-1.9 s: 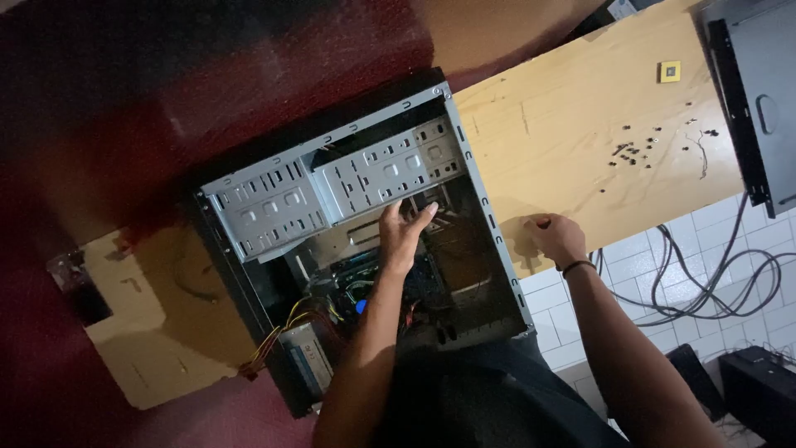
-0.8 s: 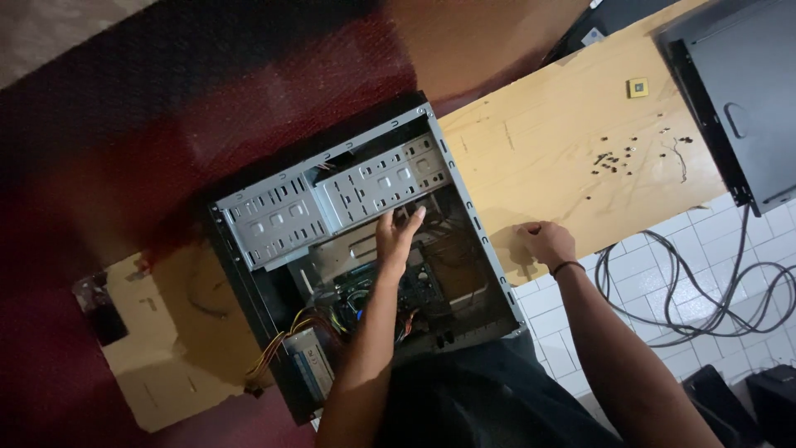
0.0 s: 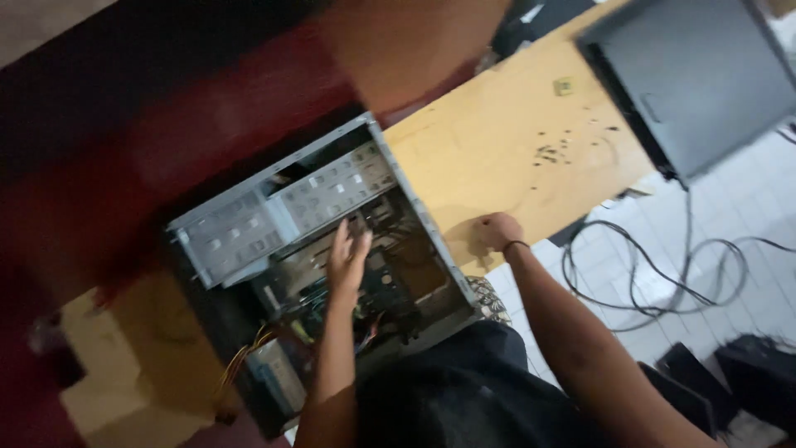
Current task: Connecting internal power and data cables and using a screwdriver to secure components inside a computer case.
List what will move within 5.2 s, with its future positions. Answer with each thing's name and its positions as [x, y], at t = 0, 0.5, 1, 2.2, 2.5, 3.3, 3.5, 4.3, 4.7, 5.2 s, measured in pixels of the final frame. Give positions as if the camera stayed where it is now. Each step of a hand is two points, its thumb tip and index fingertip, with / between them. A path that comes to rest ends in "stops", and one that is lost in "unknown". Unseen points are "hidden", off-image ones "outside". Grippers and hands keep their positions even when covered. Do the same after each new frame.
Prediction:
red and black screwdriver: [486, 223] [496, 231] [518, 224] [590, 152] [508, 258] [524, 302] [639, 333] [766, 321] [753, 292] [711, 260]
small screw: hidden hidden hidden hidden [477, 253] [455, 293] [447, 307] [507, 261] [502, 257] [485, 249]
left hand: [369, 232]/[344, 225] [376, 237]/[372, 233] [403, 227]/[400, 224] [410, 271]/[413, 265] [476, 258]/[472, 249] [428, 280]/[431, 281] [415, 296]/[423, 289] [501, 264]/[500, 257] [501, 263]/[495, 257] [483, 253]/[480, 254]
right hand: [475, 220]/[476, 224] [483, 233]/[493, 232] [508, 228]/[518, 226] [584, 149]/[582, 164] [486, 264]/[485, 258] [508, 272]/[504, 274] outside/[749, 305] outside outside outside

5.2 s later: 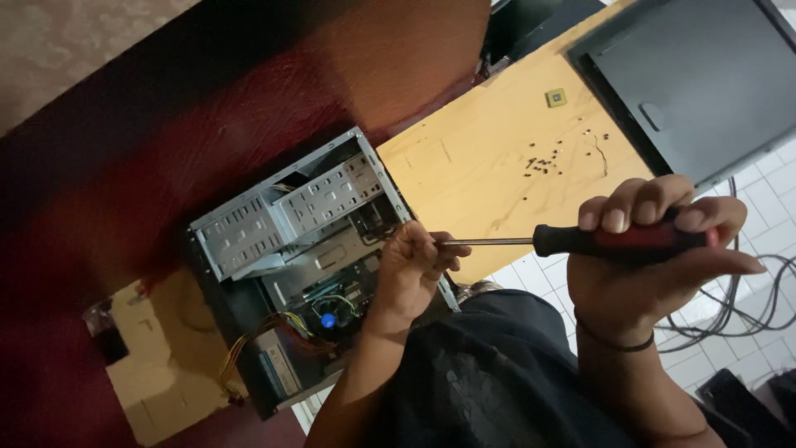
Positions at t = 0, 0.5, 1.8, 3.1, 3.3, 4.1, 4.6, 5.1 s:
red and black screwdriver: [578, 240] [530, 234] [293, 304] [334, 283] [331, 263] [326, 150] [316, 152] [315, 150]
small screw: [437, 243] [421, 246] [220, 286] [231, 300] [230, 281] [284, 215] [309, 185] hidden
left hand: [434, 246]/[432, 247] [412, 248]/[418, 241] [206, 292]/[222, 282] [220, 300]/[228, 289] [213, 286]/[220, 275] [360, 229]/[327, 186] [381, 231]/[343, 196] [369, 214]/[349, 214]
right hand: [751, 266]/[683, 225] [663, 250]/[616, 210] [328, 335]/[333, 302] [366, 294]/[370, 270] [364, 269]/[367, 242] [331, 146]/[324, 116] [315, 150]/[303, 122] [312, 149]/[300, 122]

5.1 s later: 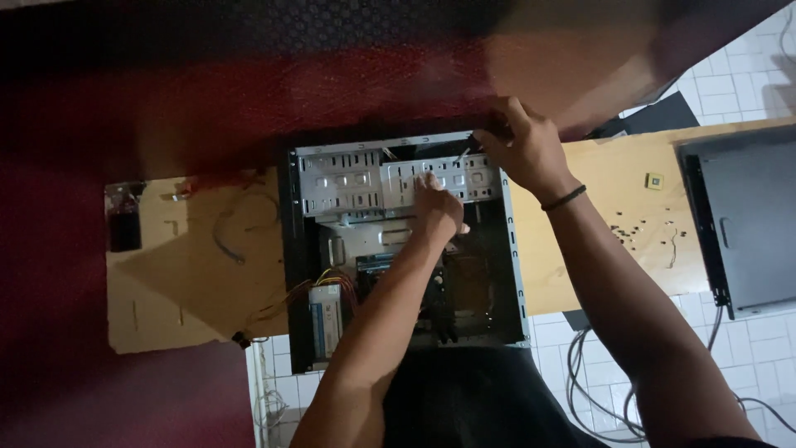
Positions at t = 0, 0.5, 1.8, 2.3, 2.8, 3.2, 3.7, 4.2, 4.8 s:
red and black screwdriver: [481, 136] [479, 138] [468, 134] [465, 137] [468, 142] [462, 140] [466, 140] stops
left hand: [469, 215]/[442, 206] [468, 201]/[449, 203] [459, 212]/[440, 180] [461, 233]/[439, 192] [464, 232]/[440, 186] [463, 236]/[440, 186] [467, 234]/[442, 183] [464, 235]/[438, 181] [465, 235]/[436, 179]
right hand: [477, 134]/[485, 104] [465, 142]/[482, 116] [466, 122]/[474, 90] [471, 107]/[486, 84] [474, 102]/[482, 83] [449, 120]/[455, 107] [467, 137]/[472, 92] [470, 127]/[466, 99] [462, 104]/[485, 102]

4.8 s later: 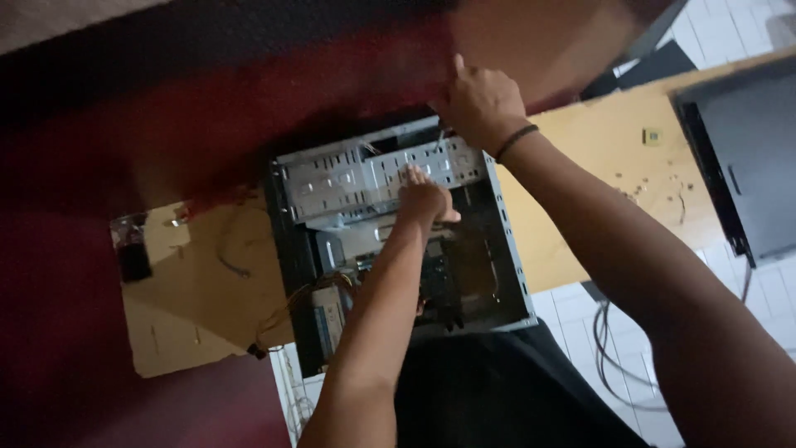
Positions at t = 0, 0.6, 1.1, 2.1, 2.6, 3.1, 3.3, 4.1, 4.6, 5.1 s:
left hand: [459, 220]/[423, 168] [472, 204]/[441, 187] [256, 387]/[298, 386] [237, 331]/[270, 312] [235, 291]/[256, 268] [315, 228]/[262, 229] [318, 228]/[273, 230] [319, 228]/[268, 231] [318, 228]/[267, 224] [314, 225]/[271, 225]
right hand: [429, 87]/[453, 82] [416, 129]/[432, 71] [431, 115]/[423, 73] [425, 122]/[425, 76] [437, 122]/[454, 101] [475, 127]/[487, 126] [442, 112]/[441, 117] [430, 130]/[430, 110] [431, 133]/[435, 117] [380, 104]/[392, 118]

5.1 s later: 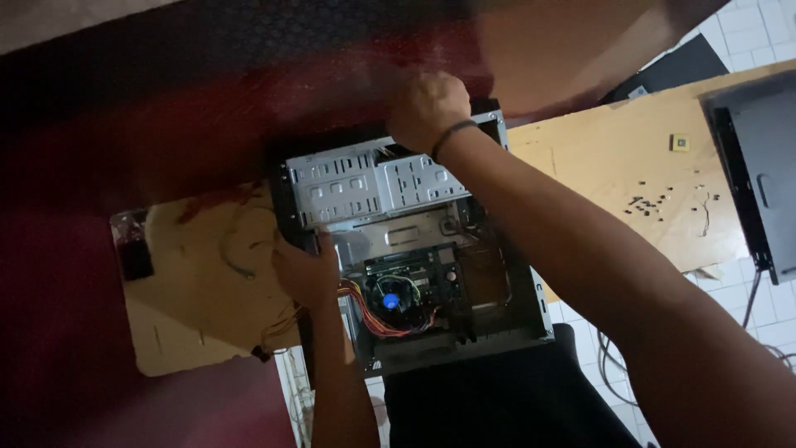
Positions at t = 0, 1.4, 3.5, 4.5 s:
left hand: [323, 231]/[278, 230] [317, 235]/[271, 233] [315, 240]/[278, 236] [337, 218]/[317, 213]
right hand: [399, 107]/[410, 122] [390, 118]/[412, 152] [613, 239]/[621, 272] [634, 236]/[619, 267]

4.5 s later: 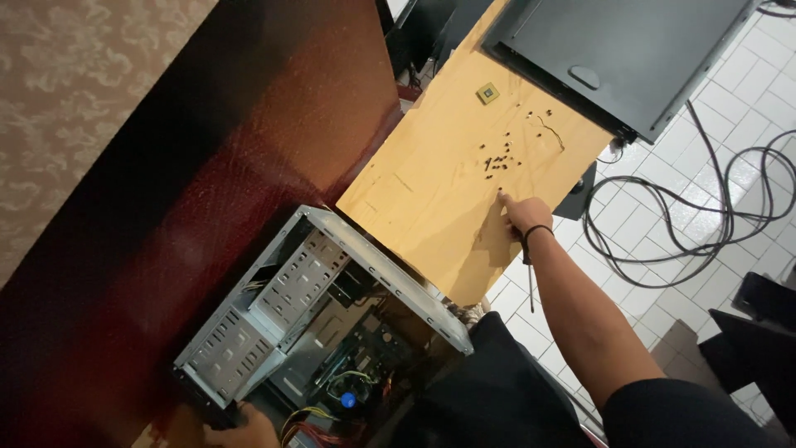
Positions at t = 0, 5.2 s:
right hand: [501, 192]/[507, 227] [516, 126]/[518, 129]

